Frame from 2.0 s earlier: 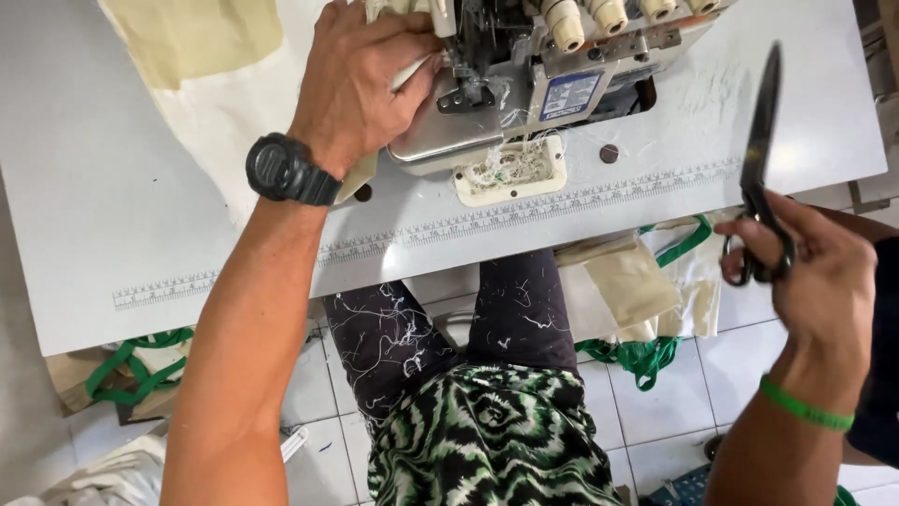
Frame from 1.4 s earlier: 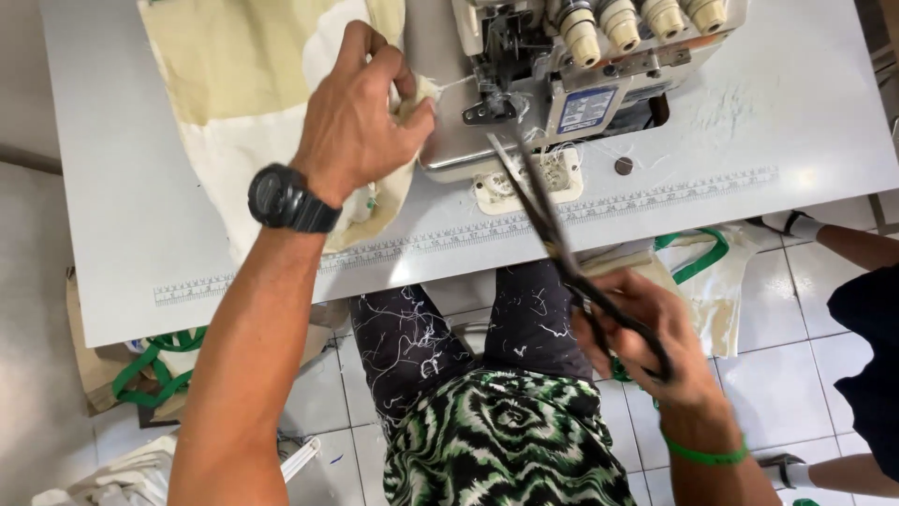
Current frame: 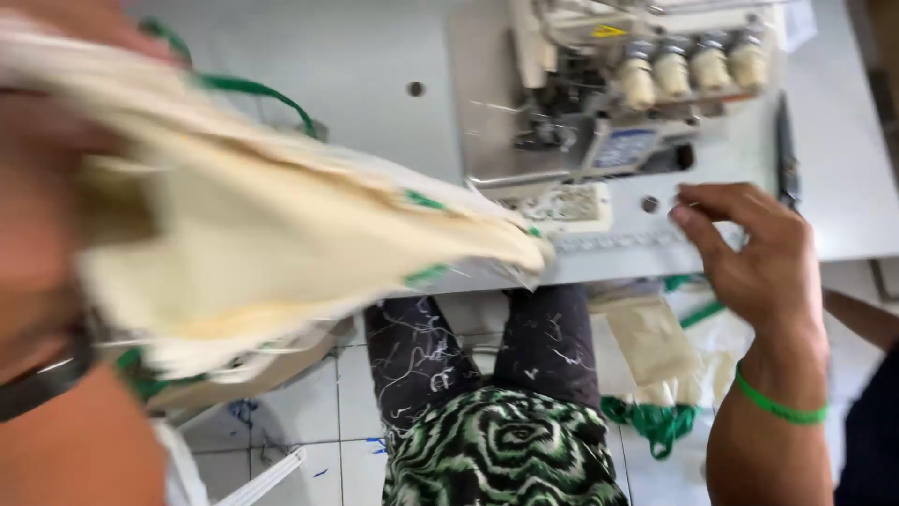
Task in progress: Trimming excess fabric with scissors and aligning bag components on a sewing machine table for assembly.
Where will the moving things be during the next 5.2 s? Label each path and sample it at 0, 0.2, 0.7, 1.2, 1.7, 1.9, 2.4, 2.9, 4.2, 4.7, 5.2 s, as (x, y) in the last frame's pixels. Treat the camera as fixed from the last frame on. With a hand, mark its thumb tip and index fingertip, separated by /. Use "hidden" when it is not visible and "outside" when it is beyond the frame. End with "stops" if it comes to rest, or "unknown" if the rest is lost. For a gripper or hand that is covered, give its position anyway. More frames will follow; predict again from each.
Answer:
cream and white tote bag with green handles: (281, 225) (357, 259) (384, 309) (354, 312) (453, 256) (468, 253) (480, 240) (473, 239) (556, 157) (490, 192) (503, 201)
left hand: (156, 114)/(86, 77) (275, 146)/(222, 136) (405, 191)/(416, 203) (395, 222)/(354, 217) (533, 153)/(520, 127) (556, 160)/(551, 150) (552, 146)/(548, 140) (538, 147)/(544, 137) unknown
right hand: (690, 222)/(690, 199) (525, 272)/(495, 202) (505, 269)/(496, 248) (429, 255)/(435, 245) (548, 218)/(546, 237) (560, 217)/(558, 242) (557, 169)/(590, 222) (553, 144)/(589, 183) (564, 264)/(582, 282) (594, 257)/(562, 259) (569, 225)/(542, 232)

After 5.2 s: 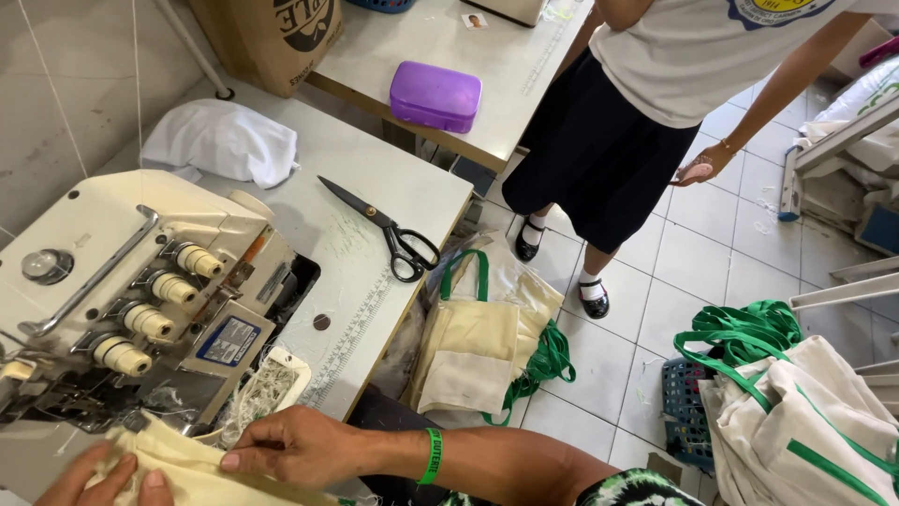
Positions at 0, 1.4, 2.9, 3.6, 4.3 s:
cream and white tote bag with green handles: (190, 475) outside outside outside outside
left hand: (161, 468)/(134, 455) (148, 463)/(118, 449) (184, 454)/(148, 491) (135, 459)/(134, 457) (96, 439)/(102, 432)
right hand: (230, 460)/(232, 474) (221, 448)/(230, 456) (259, 475)/(278, 485) (265, 476)/(278, 484) (224, 456)/(241, 466)

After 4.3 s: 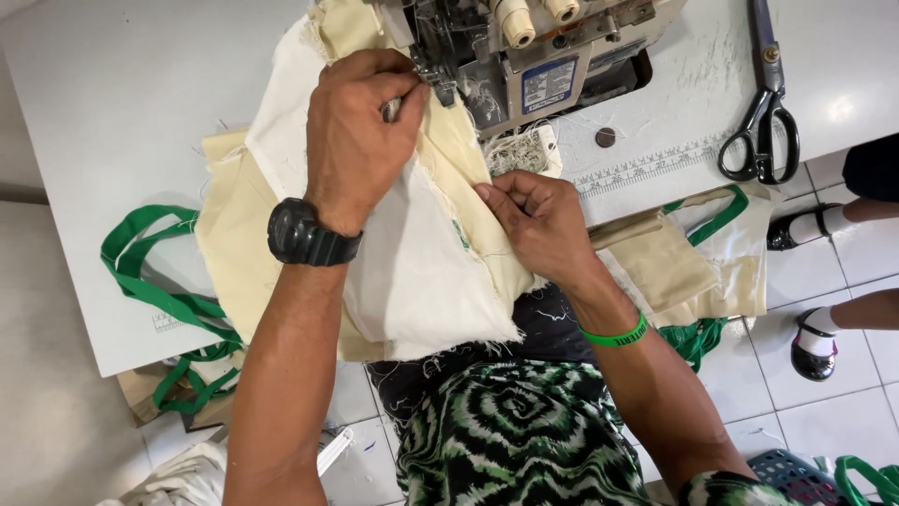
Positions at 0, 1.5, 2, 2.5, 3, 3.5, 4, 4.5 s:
cream and white tote bag with green handles: (365, 211) (343, 171) (327, 141) (300, 130) (313, 113) (296, 91) (276, 84) (253, 63)
left hand: (425, 88)/(427, 86) (403, 88)/(402, 86) (375, 43)/(365, 52) (489, 224)/(446, 124) (460, 230)/(439, 146) (443, 184)/(451, 145) (427, 160)/(437, 130) (409, 109)/(423, 82)
right hand: (479, 188)/(482, 207) (477, 202)/(483, 208) (467, 160)/(501, 158) (483, 189)/(488, 198) (481, 189)/(496, 179) (466, 155)/(500, 148) (509, 130)/(523, 125) (752, 153)/(776, 137)

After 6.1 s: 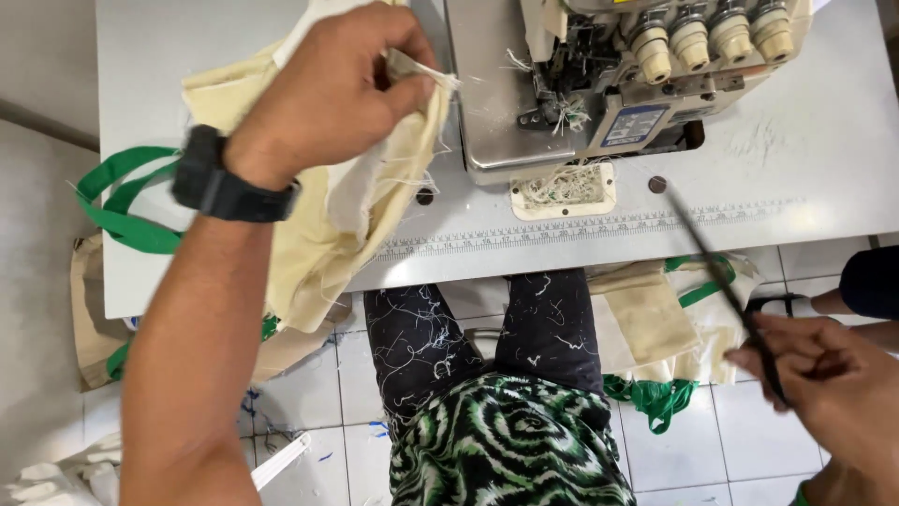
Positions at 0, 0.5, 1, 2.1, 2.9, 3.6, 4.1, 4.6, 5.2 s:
black-handled tailor scissors: (744, 320) (772, 160) (779, 167) stops
cream and white tote bag with green handles: (330, 169) (346, 236) (371, 347) (490, 243) (501, 248) (497, 239) (495, 239) (489, 230) (466, 224)
right hand: (734, 350)/(756, 319) (735, 219)/(747, 193) (559, 347)/(560, 330) (578, 180)/(576, 208) (570, 163)/(582, 199) (567, 178)/(566, 203) (563, 191)/(571, 207) (556, 170)/(578, 199) (568, 269)/(566, 271)

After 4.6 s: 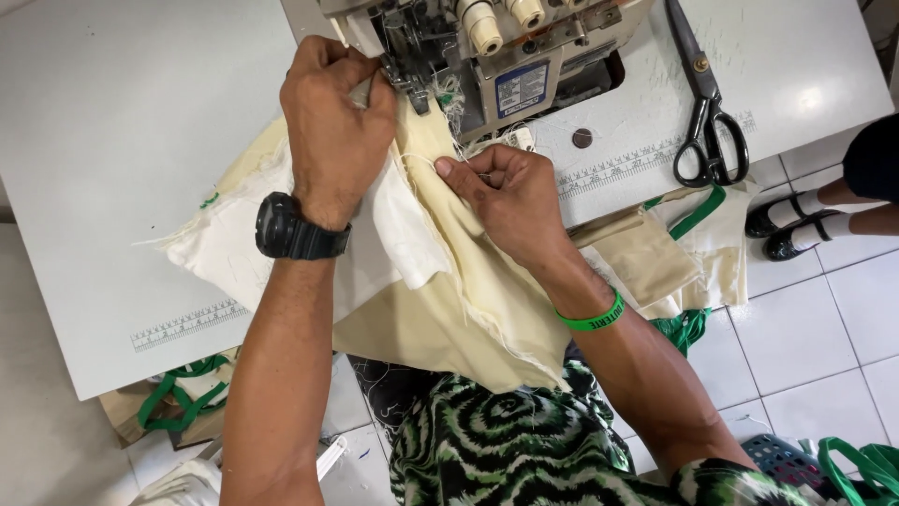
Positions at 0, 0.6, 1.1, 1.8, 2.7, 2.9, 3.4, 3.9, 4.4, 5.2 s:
cream and white tote bag with green handles: (386, 246) (375, 238) (346, 234) (351, 232) (362, 228) (357, 217) (331, 193) (290, 160) (262, 141) (251, 112)
left hand: (377, 78)/(384, 62) (288, 239)/(208, 250) (137, 179)/(103, 152) (428, 153)/(429, 121) (415, 126)/(403, 110) (407, 124)/(397, 97) (407, 117)/(372, 52) (423, 182)/(403, 115) (459, 241)/(452, 164) (397, 177)/(418, 146)
right hand: (440, 164)/(471, 190) (480, 266)/(481, 266) (465, 267)/(482, 282) (484, 288)/(496, 305) (483, 278)/(524, 300) (477, 266)/(513, 289) (467, 243)/(497, 270) (459, 222)/(455, 235) (452, 181)/(455, 208) (434, 145)/(445, 192)

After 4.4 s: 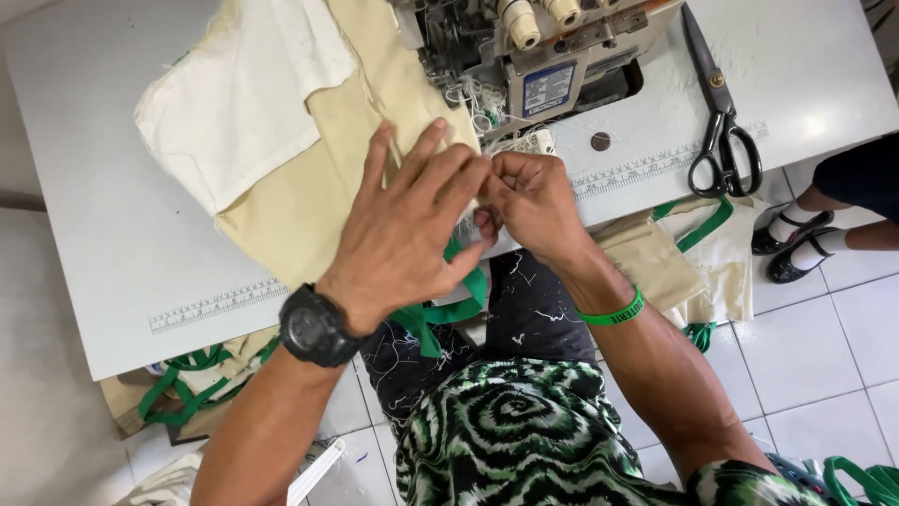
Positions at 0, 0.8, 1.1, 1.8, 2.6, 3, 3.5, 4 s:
black-handled tailor scissors: (721, 104) (721, 104) (721, 104) (725, 191) (454, 187) (664, 279) (674, 108) (649, 112)
cream and white tote bag with green handles: (302, 126) (294, 98) (272, 89) (240, 110) (222, 164) (220, 208) (239, 199) (196, 191)
left hand: (483, 230)/(479, 157) (423, 169)/(447, 139) (416, 149)/(440, 108) (384, 84)/(400, 53) (376, 183)/(370, 150) (319, 277)/(322, 270) (391, 262)/(363, 221) (270, 242)/(266, 258)
right hand: (477, 174)/(479, 200) (464, 137)/(472, 183) (594, 115)/(601, 121) (715, 224)/(739, 188) (493, 218)/(487, 205) (692, 326)/(695, 275) (676, 163)/(686, 125) (313, 225)/(308, 186)

